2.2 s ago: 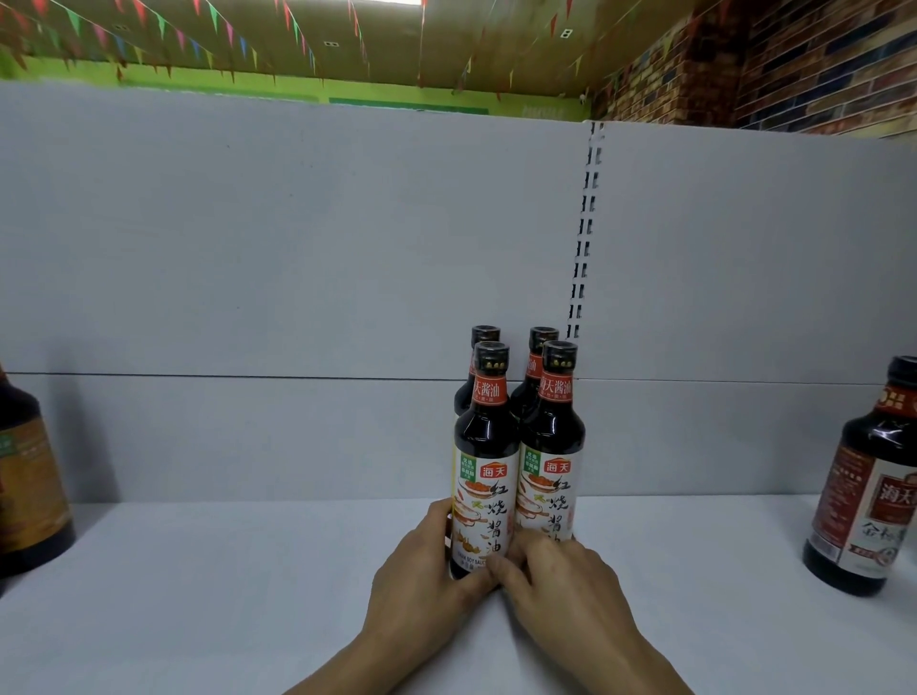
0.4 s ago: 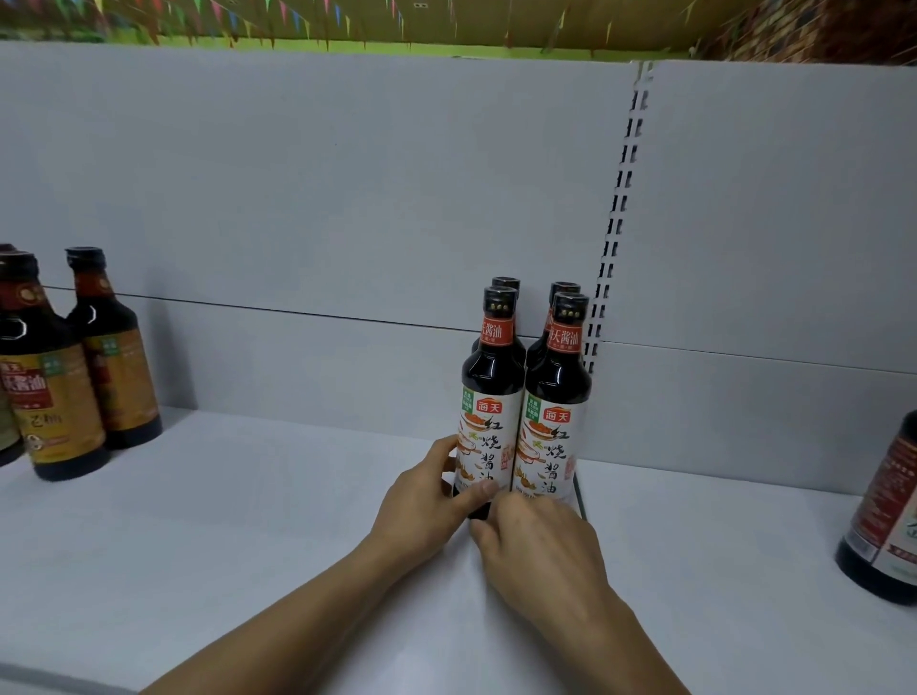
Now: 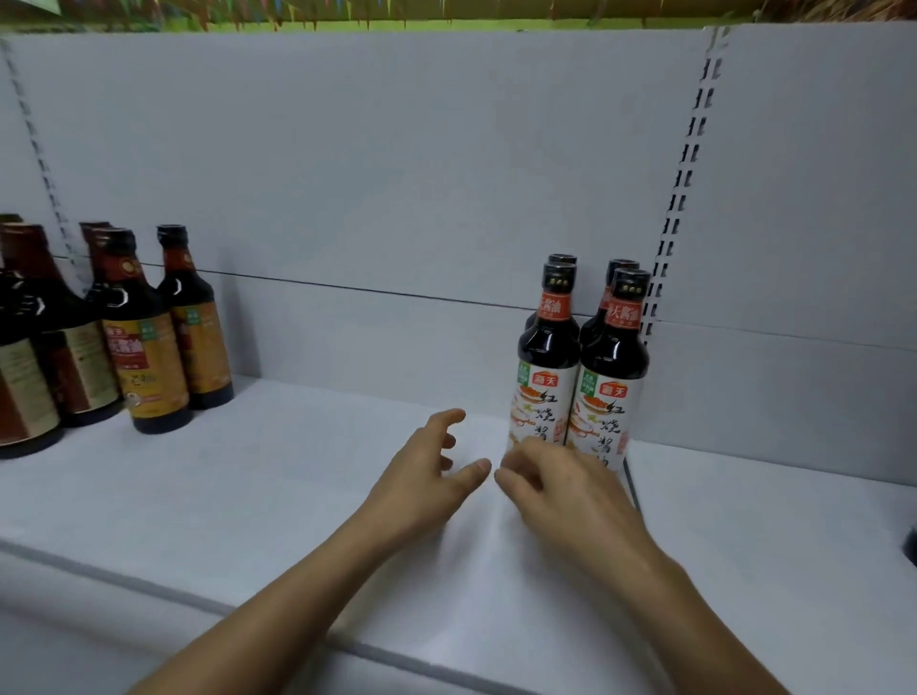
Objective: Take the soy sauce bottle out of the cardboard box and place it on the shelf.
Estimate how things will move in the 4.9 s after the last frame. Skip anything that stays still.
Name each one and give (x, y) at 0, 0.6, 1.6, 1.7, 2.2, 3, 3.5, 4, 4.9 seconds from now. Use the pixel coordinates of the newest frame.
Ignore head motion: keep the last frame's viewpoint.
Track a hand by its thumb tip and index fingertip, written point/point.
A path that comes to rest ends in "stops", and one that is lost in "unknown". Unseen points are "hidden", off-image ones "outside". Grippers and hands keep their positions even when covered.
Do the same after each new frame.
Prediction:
left hand: (488, 455)/(463, 405) (59, 585)/(54, 532) unknown
right hand: (500, 463)/(502, 463) (128, 551)/(128, 534) unknown

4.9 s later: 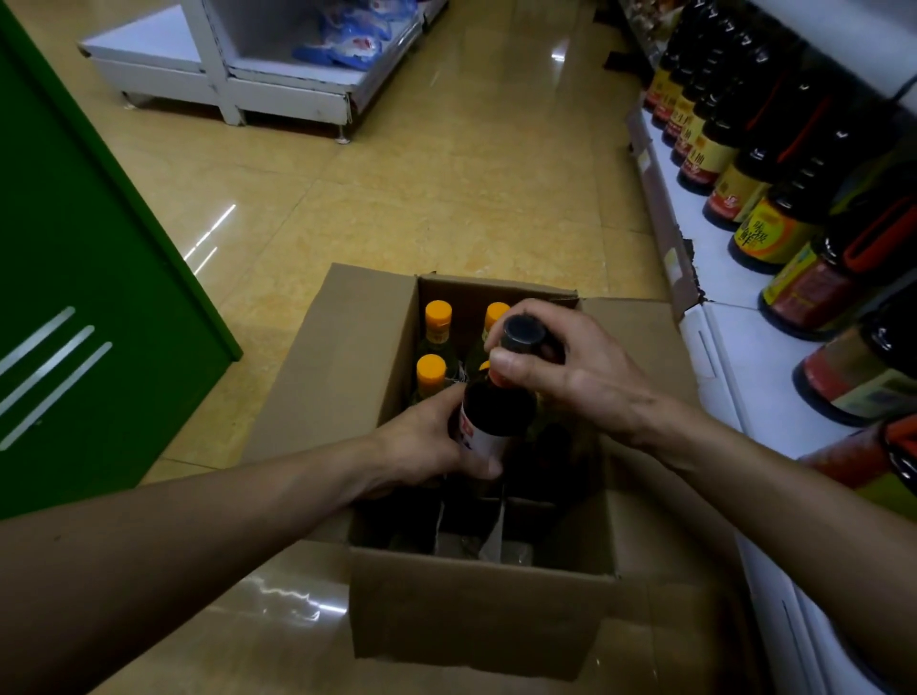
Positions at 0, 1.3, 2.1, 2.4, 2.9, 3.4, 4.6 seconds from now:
dark soy sauce bottle with white label: (497, 408) (507, 339) (509, 204) outside hidden hidden hidden
left hand: (498, 470)/(497, 395) (519, 449)/(505, 380) (528, 355)/(506, 311) (600, 199)/(546, 194) unknown
right hand: (490, 356)/(487, 344) (517, 261)/(484, 267) (490, 257)/(483, 222) (541, 55)/(532, 57) unknown

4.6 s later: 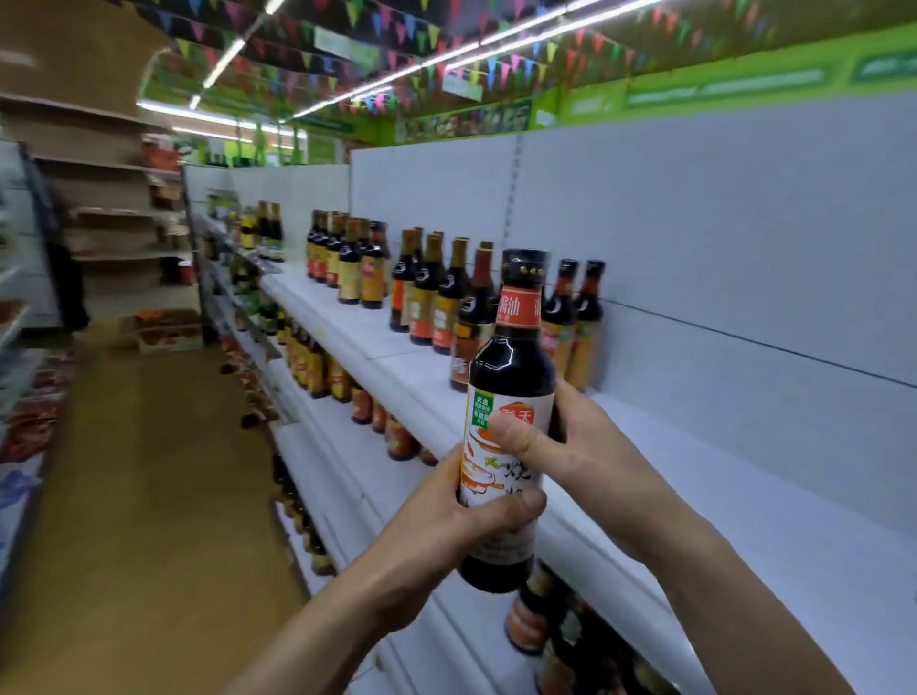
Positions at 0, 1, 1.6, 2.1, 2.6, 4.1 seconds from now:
dark soy sauce bottle with white label: (507, 427) outside outside outside outside outside
left hand: (536, 499)/(526, 455) outside outside outside outside outside
right hand: (485, 418)/(493, 387) outside outside outside outside outside

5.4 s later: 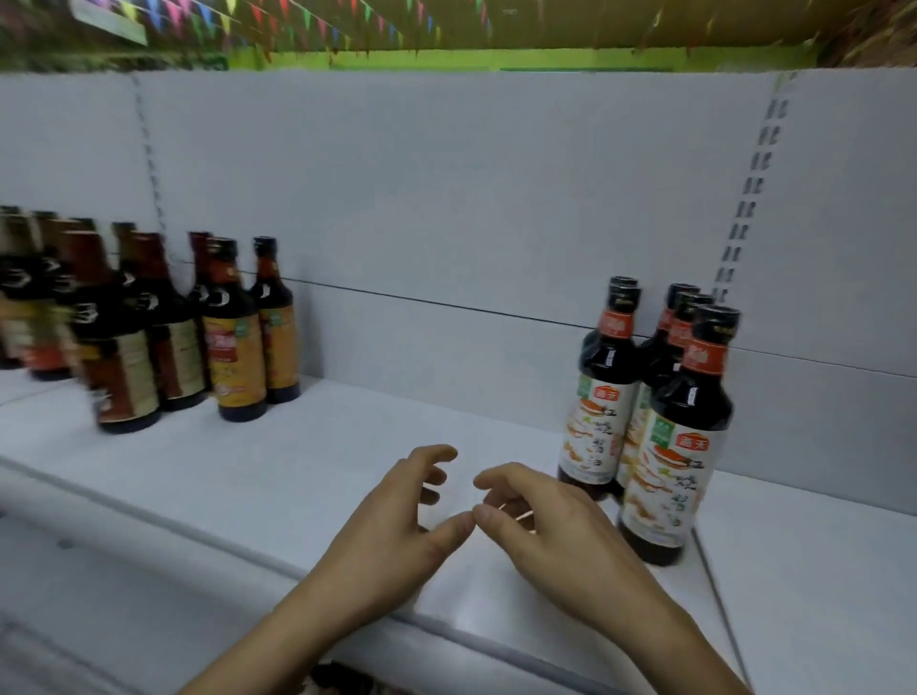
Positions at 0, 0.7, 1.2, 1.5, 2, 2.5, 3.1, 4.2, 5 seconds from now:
left hand: (476, 503)/(460, 440) outside outside outside outside outside outside outside outside
right hand: (477, 499)/(473, 475) outside outside outside outside outside outside outside outside

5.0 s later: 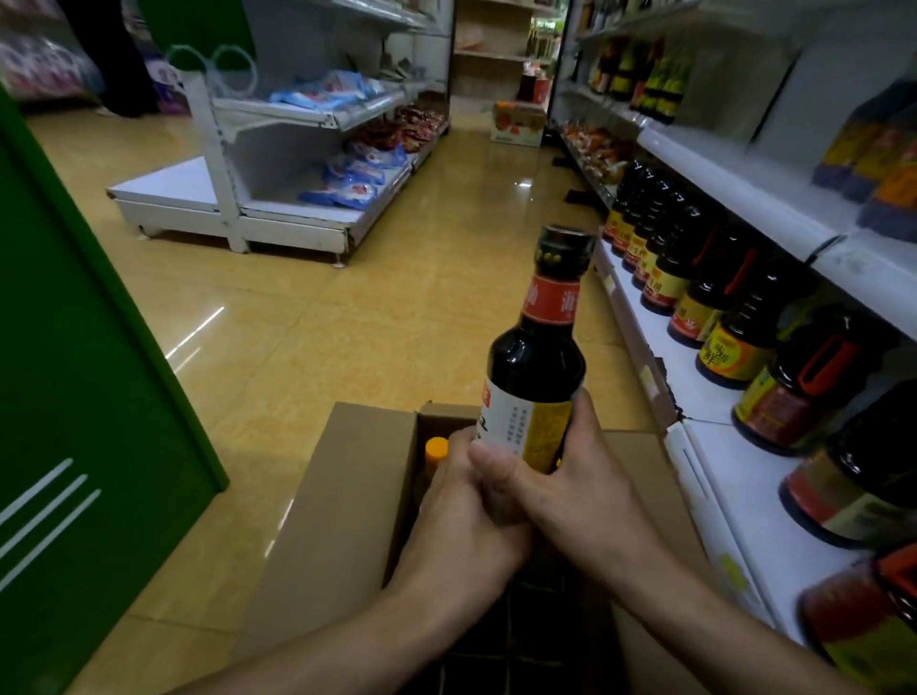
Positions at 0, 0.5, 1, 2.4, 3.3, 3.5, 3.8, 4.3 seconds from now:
left hand: (542, 513)/(513, 437) (555, 568)/(565, 488) (546, 508)/(507, 440) unknown
right hand: (469, 455)/(522, 372) (532, 452)/(493, 390) (484, 435)/(500, 374) unknown

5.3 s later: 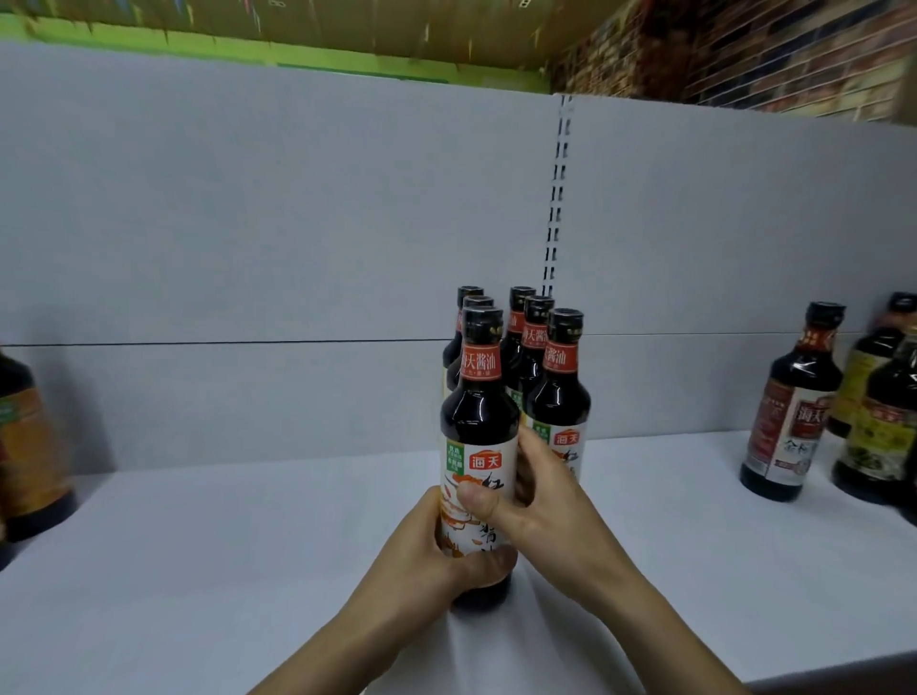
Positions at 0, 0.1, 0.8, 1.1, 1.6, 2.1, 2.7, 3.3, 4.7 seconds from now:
dark soy sauce bottle with white label: (480, 461) (477, 462) (475, 459) (479, 450) (482, 443) stops
left hand: (507, 559)/(493, 493) (504, 560)/(489, 496) (500, 549)/(482, 489) (525, 529)/(489, 476) (519, 510)/(471, 463) (519, 509)/(472, 465) (433, 422)/(418, 402) (447, 408)/(490, 442) (474, 407)/(468, 371)
right hand: (458, 491)/(471, 439) (458, 493)/(471, 438) (481, 509)/(494, 452) (515, 504)/(522, 508) (557, 485)/(581, 466) (551, 486)/(562, 446) (613, 419)/(566, 410) (559, 392)/(516, 414) (603, 400)/(602, 362)

